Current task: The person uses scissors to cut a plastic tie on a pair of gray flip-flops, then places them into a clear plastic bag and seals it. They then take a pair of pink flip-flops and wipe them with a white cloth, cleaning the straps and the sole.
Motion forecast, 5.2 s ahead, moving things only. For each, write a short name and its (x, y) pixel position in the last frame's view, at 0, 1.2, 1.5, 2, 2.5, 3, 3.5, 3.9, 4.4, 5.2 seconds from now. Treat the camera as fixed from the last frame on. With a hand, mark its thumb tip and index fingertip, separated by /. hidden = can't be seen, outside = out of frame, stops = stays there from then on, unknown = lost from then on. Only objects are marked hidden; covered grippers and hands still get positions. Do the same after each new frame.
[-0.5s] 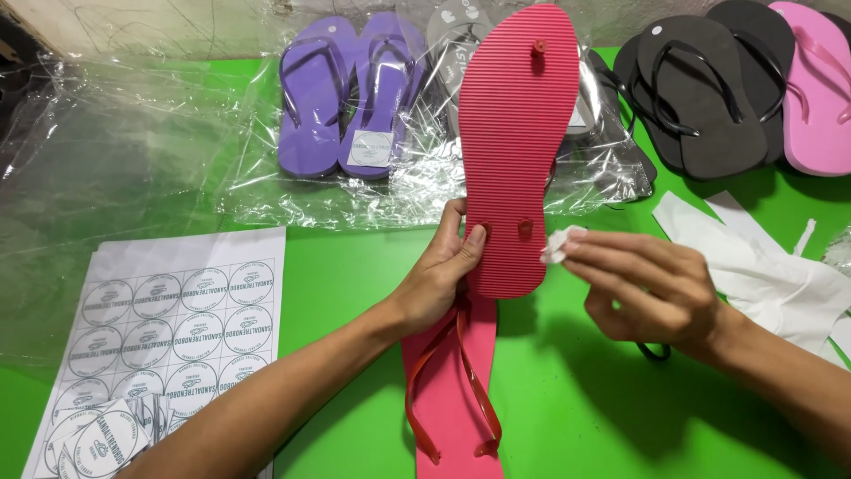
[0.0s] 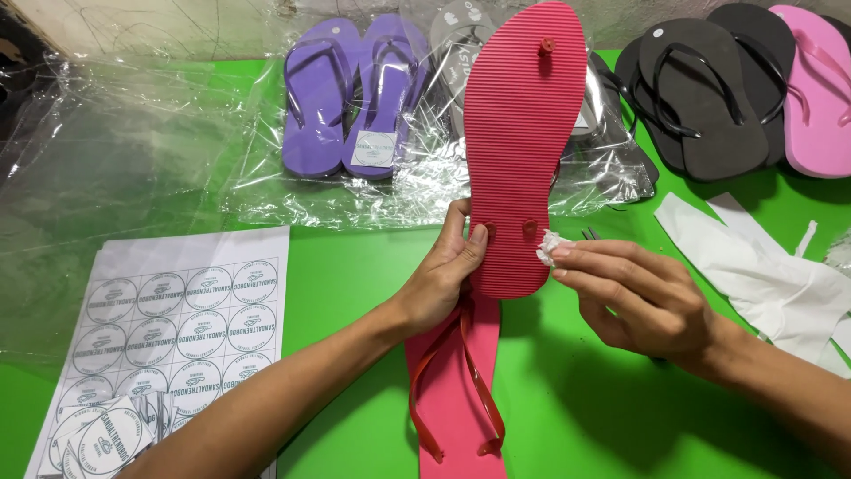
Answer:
pink flip-flop with red straps: (521, 146) (655, 202) (646, 274) (606, 348) (601, 355) stops
pink flip-flop with red straps: (456, 392) (456, 392) (456, 392) (461, 379) (477, 328) (469, 328) (465, 328) (466, 327) (469, 333) (470, 338)
crumpled white cloth: (552, 247) (665, 293) (694, 295) (588, 335) (585, 268) (504, 204) (489, 247) (507, 246) (503, 208) (440, 244)
left hand: (484, 226)/(496, 218) (555, 307)/(573, 277) (478, 255)/(452, 270) (450, 322)/(429, 332) (472, 276)/(446, 275) (464, 275)/(435, 222) (457, 270)/(440, 233) (459, 275)/(440, 228) (464, 281)/(449, 231) (465, 289)/(451, 236)
right hand: (585, 279)/(557, 271) (670, 242)/(659, 263) (623, 303)/(655, 277) (553, 349)/(571, 322) (600, 288)/(575, 255) (514, 237)/(498, 207) (503, 290)/(481, 276) (513, 286)/(497, 263) (506, 228)/(498, 196) (489, 253)/(437, 246)

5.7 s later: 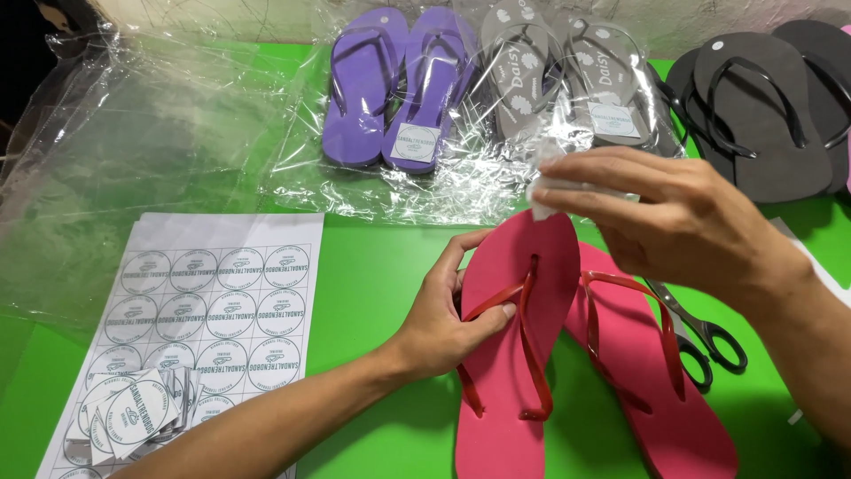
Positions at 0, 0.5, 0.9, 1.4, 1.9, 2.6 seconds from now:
pink flip-flop with red straps: (511, 349) (491, 324) (494, 323) (487, 300) (488, 325) (488, 321)
crumpled white cloth: (544, 190) (531, 260) (522, 275) (570, 247) (482, 229) (459, 252)
left hand: (513, 304)/(504, 239) (485, 273)/(465, 225) (475, 263)/(475, 225) (489, 277)/(535, 260) (521, 327)/(524, 311) (523, 327)/(529, 290)
right hand: (606, 205)/(537, 210) (566, 295)/(526, 267) (545, 296)/(520, 284) (561, 261)/(553, 250) (481, 243)/(472, 223) (464, 268)/(451, 248)

